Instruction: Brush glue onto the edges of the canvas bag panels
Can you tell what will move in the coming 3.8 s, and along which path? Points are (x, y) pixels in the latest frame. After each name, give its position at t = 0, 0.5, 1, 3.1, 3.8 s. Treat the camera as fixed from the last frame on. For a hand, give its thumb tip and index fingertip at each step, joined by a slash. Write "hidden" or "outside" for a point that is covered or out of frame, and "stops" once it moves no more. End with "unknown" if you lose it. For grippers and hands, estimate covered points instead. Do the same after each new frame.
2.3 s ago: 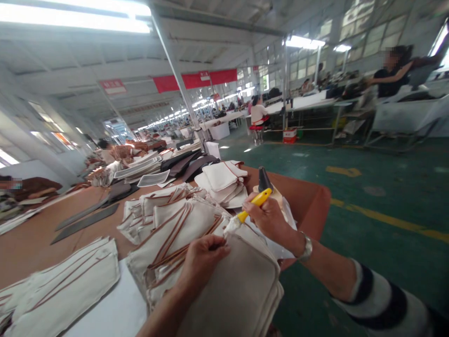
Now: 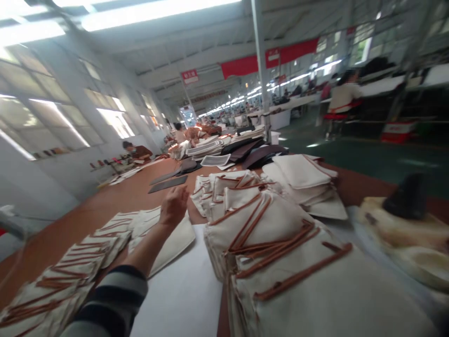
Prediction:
cream canvas panel with brown trim: (330, 304) (346, 333) outside (165, 269) (165, 269)
cream canvas panel with brown trim: hidden hidden hidden (286, 332) outside
left hand: (187, 194)/(188, 190) (355, 264)/(343, 255) (406, 294)/(381, 292) (254, 250)/(249, 256) (371, 296)/(359, 293)

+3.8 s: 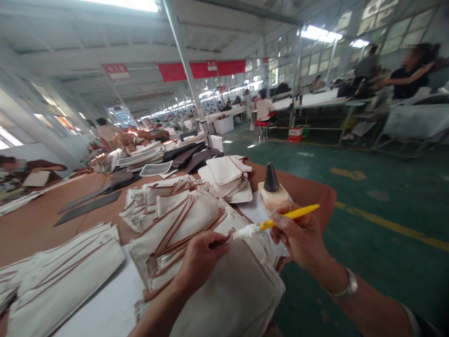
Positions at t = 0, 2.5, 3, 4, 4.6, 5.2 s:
yellow-handled glue brush: (277, 221) (320, 223) (317, 209) (320, 212) (296, 215) (310, 223)
cream canvas panel with brown trim: (224, 293) (86, 277) stops
cream canvas panel with brown trim: hidden (205, 270) (226, 260) (231, 272) (243, 288) (217, 307)
left hand: (229, 245)/(228, 247) (184, 220)/(183, 221) (226, 223)/(222, 227) (234, 232)/(235, 236) (244, 247)/(247, 250) (252, 268)/(256, 257)
right hand: (271, 213)/(274, 219) (328, 210)/(324, 214) (309, 206)/(306, 210) (312, 206)/(310, 214) (285, 205)/(286, 212) (292, 221)/(292, 231)

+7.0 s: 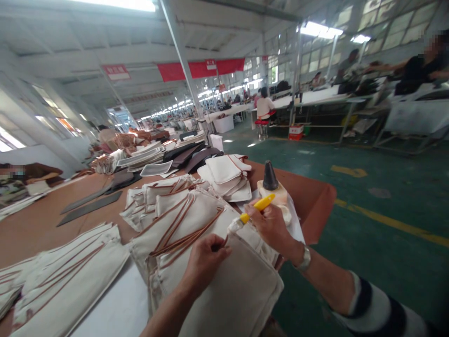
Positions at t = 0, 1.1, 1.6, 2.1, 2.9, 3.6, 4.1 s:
yellow-handled glue brush: (251, 213) (277, 225) (289, 222) (300, 218) (299, 209) (311, 203) (295, 208)
cream canvas panel with brown trim: (232, 290) outside outside (98, 281) stops
cream canvas panel with brown trim: hidden hidden (201, 264) (201, 264) (228, 257) (229, 266) (242, 269)
left hand: (230, 248)/(225, 252) (214, 270)/(217, 276) (35, 270)/(25, 277) (198, 214)/(196, 220) (228, 222)/(217, 209) (233, 233)/(235, 232) (239, 238)/(240, 242)
right hand: (248, 204)/(251, 213) (260, 226)/(274, 235) unknown

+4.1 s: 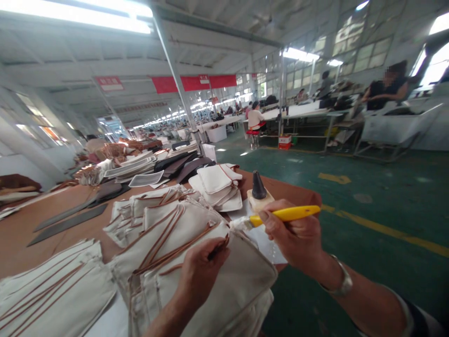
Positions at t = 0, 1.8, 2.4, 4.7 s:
yellow-handled glue brush: (274, 217) hidden (252, 226) hidden
cream canvas panel with brown trim: (224, 281) outside outside hidden
cream canvas panel with brown trim: hidden (185, 318) (215, 312) (69, 304)
left hand: (226, 249)/(226, 253) (173, 254)/(167, 260) (213, 262)/(212, 266) (178, 230)/(179, 231)

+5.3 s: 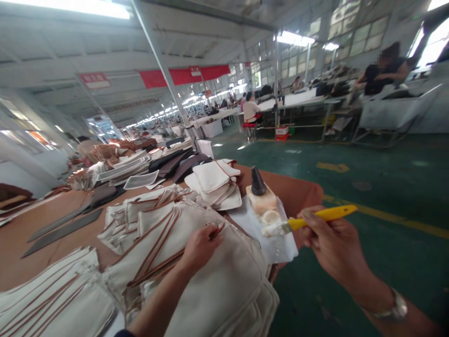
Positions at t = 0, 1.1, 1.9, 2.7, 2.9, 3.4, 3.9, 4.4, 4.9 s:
yellow-handled glue brush: (309, 220) (315, 224) (373, 239) (304, 214) (284, 208) (289, 239) (292, 233) (252, 247) (266, 255)
cream canvas panel with brown trim: (214, 286) (175, 334) (240, 275) outside stops
cream canvas panel with brown trim: hidden hidden hidden (181, 335) (196, 324) (193, 326) outside outside outside
left hand: (221, 236)/(219, 241) (241, 290)/(246, 275) (242, 249)/(232, 246) (177, 283)/(178, 282) (196, 275)/(197, 271) (201, 268)/(200, 274) (202, 287)/(203, 286) (209, 299)/(210, 299) (213, 322)/(220, 316)
right hand: (304, 213)/(302, 218) (306, 217)/(303, 230) (351, 230)/(347, 247) (297, 207)/(298, 215) (279, 208)/(279, 210) (284, 237)/(281, 233) (281, 229)/(281, 236) (237, 244)/(239, 252) (251, 249)/(250, 256)

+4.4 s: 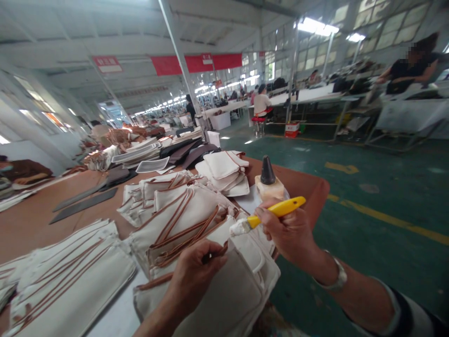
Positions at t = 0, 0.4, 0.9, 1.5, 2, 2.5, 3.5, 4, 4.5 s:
yellow-handled glue brush: (268, 214) (282, 217) (268, 245) (292, 227) (307, 215) (301, 209) (292, 213) (321, 207) (356, 201)
cream canvas panel with brown trim: (210, 300) (179, 307) (186, 329) outside (96, 288) (96, 288) (96, 288) (96, 288) hidden
cream canvas panel with brown trim: hidden hidden hidden (214, 273) (214, 273) (223, 273) (202, 297) (255, 211) (56, 323)
left hand: (225, 256)/(225, 258) (230, 271)/(235, 268) (223, 282)/(227, 273) (1, 275)/(3, 285) (220, 229)/(218, 230) (233, 230)/(230, 232) (245, 255)/(246, 254) (229, 170)/(217, 171) (149, 264)/(156, 257)
right hand: (256, 211)/(255, 219) (270, 212)/(267, 220) (262, 242)/(268, 256) unknown

